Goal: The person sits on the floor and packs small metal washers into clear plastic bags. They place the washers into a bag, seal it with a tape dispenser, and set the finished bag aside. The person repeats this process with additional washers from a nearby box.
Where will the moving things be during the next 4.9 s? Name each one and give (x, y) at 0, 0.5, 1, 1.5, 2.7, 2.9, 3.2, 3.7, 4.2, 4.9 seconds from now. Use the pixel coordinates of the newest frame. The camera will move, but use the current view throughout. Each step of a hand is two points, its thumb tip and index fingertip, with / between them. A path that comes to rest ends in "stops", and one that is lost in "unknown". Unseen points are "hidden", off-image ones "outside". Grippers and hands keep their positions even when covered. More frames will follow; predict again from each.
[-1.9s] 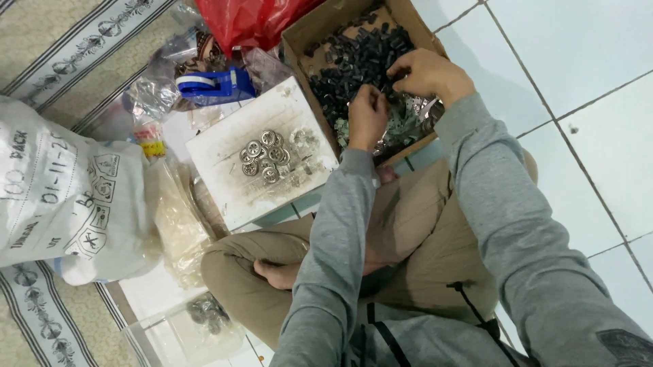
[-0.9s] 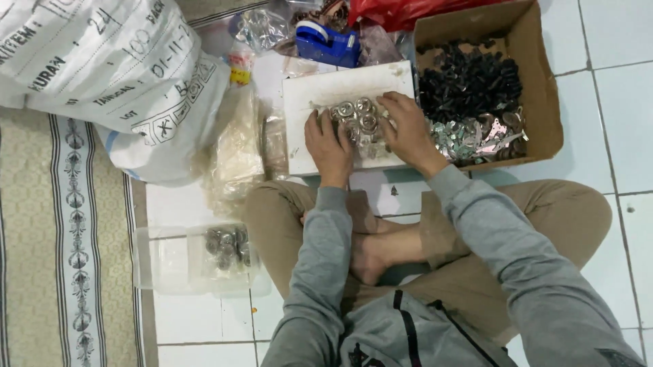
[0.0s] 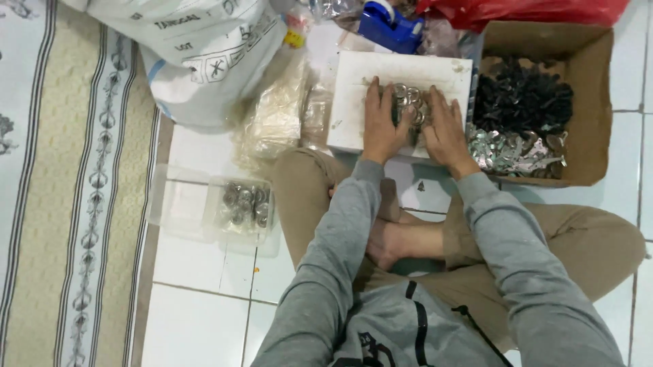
clear plastic bag: hidden hidden (276, 119) (271, 113) (428, 188) (424, 195) (411, 178) (405, 176) (394, 178) (403, 198)
left hand: (412, 108)/(392, 85) (281, 144)/(276, 127) (270, 144)/(272, 139) (266, 130)/(273, 122) (374, 152)/(383, 153) (379, 160)/(381, 161) (359, 154)/(352, 162) (380, 180)/(379, 184) (382, 179)/(384, 186) (425, 237)/(423, 241)
right hand: (428, 126)/(432, 89) (423, 126)/(424, 92) (421, 125)/(424, 91) (428, 123)/(429, 97) (420, 178)/(419, 176) (452, 196)/(448, 196) (459, 179)/(456, 172) (394, 194)/(394, 179) (396, 202)/(396, 192) (420, 219)/(418, 205)

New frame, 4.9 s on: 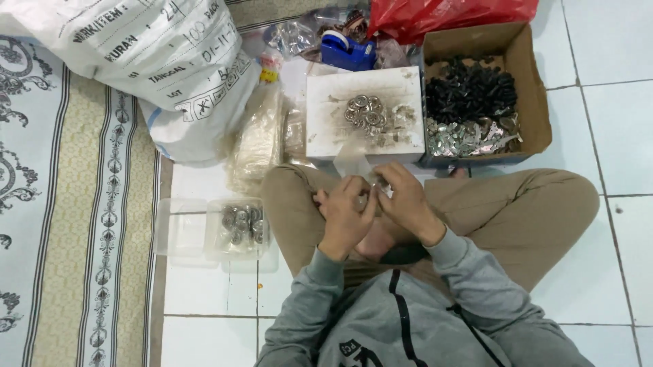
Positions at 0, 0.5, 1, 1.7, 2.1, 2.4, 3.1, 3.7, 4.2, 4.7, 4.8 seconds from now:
clear plastic bag: (354, 165) (378, 187) (370, 202) (364, 167) (361, 137) (363, 158) (353, 112) (316, 82) (322, 78) stops
bunch of round metal washers: (364, 112) (364, 112) (364, 112) (364, 112) (364, 112) (364, 112) (364, 112) (365, 100) (364, 100) (373, 100) (372, 101)
left hand: (373, 189)/(372, 193) (370, 228)/(361, 217) (374, 221)/(372, 213) (378, 196)/(353, 173) (362, 175)/(357, 171) (356, 167)/(357, 167) (347, 149)/(344, 139) (322, 89)/(323, 92) (332, 92)/(329, 92) stops
right hand: (375, 186)/(371, 173) (386, 205)/(389, 204) (392, 223)/(389, 213) (379, 210)/(374, 154) (387, 163)/(383, 154) (379, 170)/(376, 157) (373, 128)/(374, 114) (368, 100)/(369, 72) (352, 105)/(358, 73) (361, 106)/(379, 76) (366, 108)/(378, 82)

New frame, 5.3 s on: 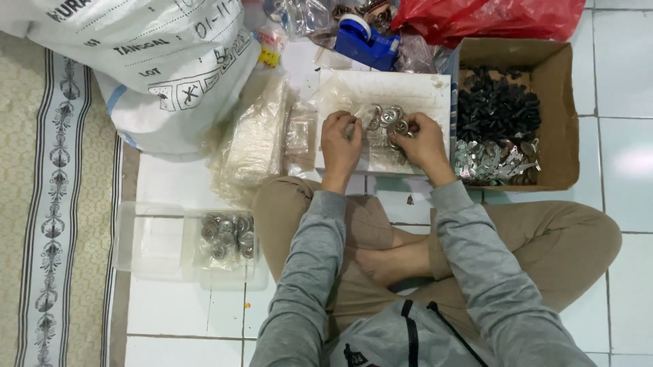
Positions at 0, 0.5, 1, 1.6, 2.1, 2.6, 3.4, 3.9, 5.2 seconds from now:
clear plastic bag: (344, 106) (347, 105) (336, 102) (338, 102) (325, 112) (323, 113) (342, 107) (340, 105) (336, 105)
bunch of round metal washers: (390, 121) (379, 123) (383, 121) (378, 122) (358, 122) (365, 122) (377, 116) (375, 114) (372, 116)
right hand: (392, 139)/(401, 125) (368, 127)/(377, 120) (370, 127)/(372, 117) (365, 138)/(367, 120) (367, 120)/(363, 103) (367, 134)/(366, 117) (394, 122)/(392, 113) (384, 124)/(386, 111) (395, 121)/(388, 103)

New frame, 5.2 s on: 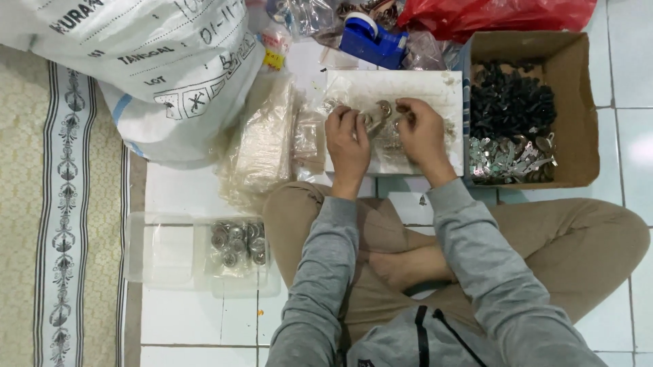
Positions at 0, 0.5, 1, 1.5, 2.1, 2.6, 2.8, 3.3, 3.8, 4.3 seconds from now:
clear plastic bag: (345, 106) (342, 102) (347, 103) (344, 103) (346, 104) (348, 105) (347, 102) (373, 109) (388, 111) (393, 112)
bunch of round metal washers: (379, 114) (394, 125) (396, 121) (393, 123) (386, 128) (336, 105) (336, 102) (362, 102) (384, 100) (385, 97)
left hand: (361, 116)/(361, 113) (358, 116)/(361, 112) (366, 117)/(368, 115) (364, 119)/(368, 116) (364, 120)/(367, 117) (371, 125)/(374, 121) (373, 128)/(373, 121) (376, 135)/(369, 119) (383, 144)/(383, 139) (393, 148)/(390, 117)
right hand: (405, 120)/(398, 102) (406, 137)/(389, 113) (392, 135)/(395, 111) (393, 135)/(398, 115) (388, 131)/(395, 117) (376, 123)/(381, 114) (383, 127)/(383, 116) (398, 131)/(399, 121) (399, 120)/(403, 114) (407, 150)/(405, 141)

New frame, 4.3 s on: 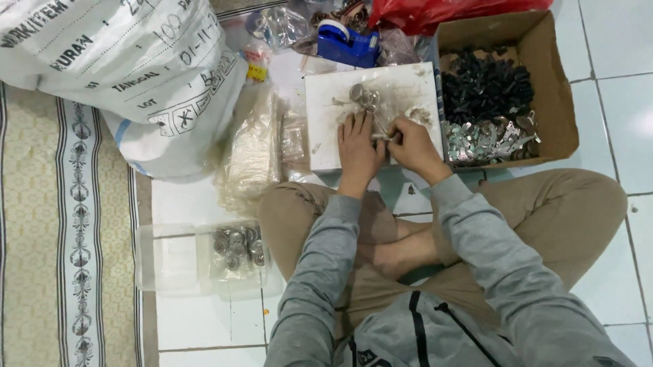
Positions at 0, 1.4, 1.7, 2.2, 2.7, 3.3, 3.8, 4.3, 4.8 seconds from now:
clear plastic bag: (373, 110) (383, 121) (381, 120) (380, 117) (376, 113) (379, 112) (381, 128) (381, 125) (390, 120)
bunch of round metal washers: (364, 97) (376, 97) (372, 95) (368, 91) (366, 90) (374, 98) (374, 96) (380, 95) (390, 109)
left hand: (379, 143)/(371, 114) (370, 125)/(387, 102) (371, 129)/(380, 108) (370, 125)/(373, 102) (366, 126)/(372, 103) (378, 159)/(381, 151) (378, 95)/(358, 90) (377, 96)/(378, 86) (387, 133)/(384, 101)
right hand: (393, 144)/(389, 136) (393, 152)/(389, 123) (387, 152)/(389, 149) (394, 144)/(393, 134) (408, 164)/(409, 156) (406, 148)/(405, 143) (401, 155)/(399, 145) (411, 151)/(402, 134) (405, 152)/(401, 141)

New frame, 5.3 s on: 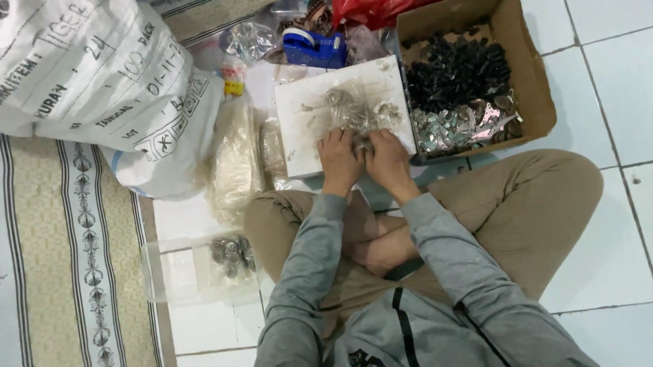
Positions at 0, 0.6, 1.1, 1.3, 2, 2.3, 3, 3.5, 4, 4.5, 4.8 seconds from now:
clear plastic bag: (349, 114) (350, 115) (350, 113) (346, 116) (343, 109) (343, 106) (340, 112) (337, 109) stops
bunch of round metal washers: (346, 106) (345, 102) (343, 101) (337, 103) (339, 100) (340, 100) (338, 107) (333, 104) stops
left hand: (361, 149)/(355, 135) (353, 164)/(355, 137) (358, 176)/(354, 142) (352, 165)/(355, 158) (341, 136)/(338, 131) (343, 136)/(344, 139) (364, 141)/(360, 122) (377, 140)/(360, 120) (374, 138)/(356, 116) stops
right hand: (371, 151)/(367, 141) (380, 150)/(369, 137) (383, 170)/(371, 140) (376, 158)/(370, 156) (362, 146)/(362, 134) (364, 127)/(367, 126) (369, 124)/(372, 117) (344, 51)/(343, 45) (328, 41)/(330, 41) (333, 39)/(334, 38) (343, 42)/(341, 30)

